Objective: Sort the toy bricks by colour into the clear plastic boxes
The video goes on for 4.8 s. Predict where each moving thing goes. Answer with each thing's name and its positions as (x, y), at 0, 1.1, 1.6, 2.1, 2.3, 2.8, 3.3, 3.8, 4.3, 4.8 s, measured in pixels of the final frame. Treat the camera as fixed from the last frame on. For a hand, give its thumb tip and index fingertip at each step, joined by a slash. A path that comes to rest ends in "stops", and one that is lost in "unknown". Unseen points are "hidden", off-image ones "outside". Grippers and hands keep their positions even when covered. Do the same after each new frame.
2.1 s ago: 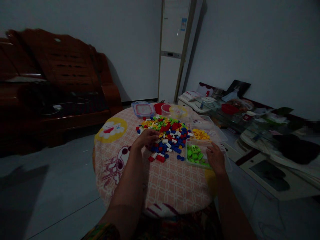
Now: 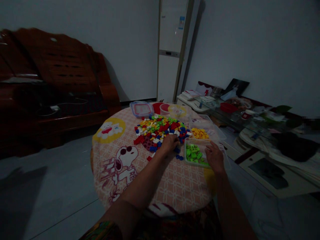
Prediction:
long yellow brick: hidden hidden hidden hidden hidden hidden hidden hidden (161, 135) (183, 134)
left hand: (178, 143)/(179, 143) (170, 133)/(172, 128) (151, 139)/(152, 137) (151, 134)/(153, 131) (163, 133)/(165, 130) (187, 139)/(191, 132) (159, 137)/(161, 136) (160, 138)/(160, 138) (159, 136)/(159, 137) (180, 134)/(181, 133)

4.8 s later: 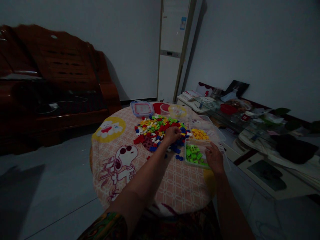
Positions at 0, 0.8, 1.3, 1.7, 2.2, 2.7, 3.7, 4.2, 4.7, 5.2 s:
small yellow brick: hidden hidden hidden (171, 132) (191, 133) hidden hidden hidden hidden hidden
left hand: (180, 135)/(181, 133) (159, 132)/(160, 132) (161, 131)/(160, 132) (168, 131)/(167, 133) (187, 135)/(190, 130) (161, 136)/(164, 134) (166, 139)/(170, 138) (167, 138)/(171, 137) (166, 142)/(168, 143) (168, 145)/(170, 145)

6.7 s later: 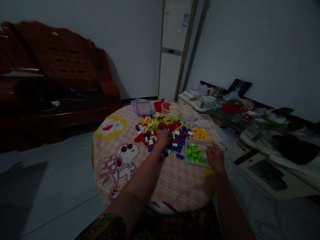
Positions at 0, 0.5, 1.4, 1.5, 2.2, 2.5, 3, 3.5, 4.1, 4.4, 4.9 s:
left hand: (170, 138)/(170, 136) (167, 137)/(169, 135) (183, 135)/(185, 130) (175, 133)/(176, 131) (159, 135)/(161, 133) (157, 134)/(160, 132) (169, 132)/(171, 132) (177, 133)/(181, 127) (162, 134)/(162, 133) (162, 134)/(162, 132) (177, 134)/(178, 133)

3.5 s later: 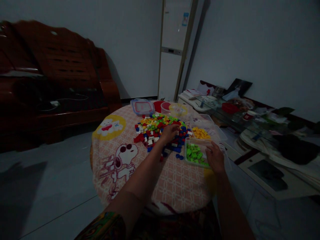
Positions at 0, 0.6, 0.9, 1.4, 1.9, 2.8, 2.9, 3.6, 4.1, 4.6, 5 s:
left hand: (176, 133)/(180, 127) (162, 134)/(161, 133) (161, 134)/(162, 132) (176, 134)/(178, 133) (176, 132)/(180, 128) (161, 138)/(164, 137) (161, 137)/(164, 136) (184, 132)/(186, 130) (173, 132)/(176, 130) (164, 130)/(166, 130) (165, 135)/(167, 134)

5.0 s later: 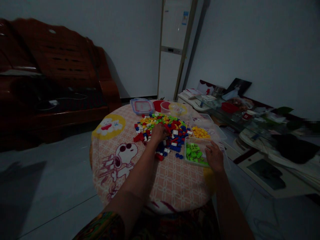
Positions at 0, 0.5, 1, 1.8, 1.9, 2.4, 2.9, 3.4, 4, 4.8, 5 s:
left hand: (165, 134)/(167, 133) (161, 132)/(162, 130) (158, 131)/(160, 130) (159, 133)/(165, 133) (158, 132)/(163, 132) (160, 133)/(162, 132) (161, 130)/(163, 130) (184, 139)/(188, 135) (165, 134)/(165, 135) (168, 138)/(168, 137) (168, 137)/(168, 137)

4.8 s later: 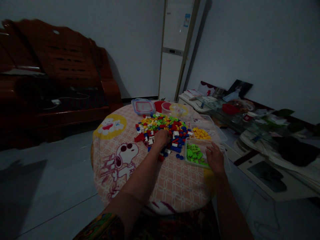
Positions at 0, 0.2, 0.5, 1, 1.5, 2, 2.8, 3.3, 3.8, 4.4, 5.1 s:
left hand: (168, 139)/(169, 138) (169, 137)/(169, 138) (180, 138)/(182, 136) (172, 135)/(175, 131) (164, 135)/(166, 134) (165, 133)/(167, 131) (165, 134)/(167, 132) (177, 134)/(179, 132) (176, 132)/(181, 125) (165, 134)/(167, 133) (187, 132)/(188, 127)

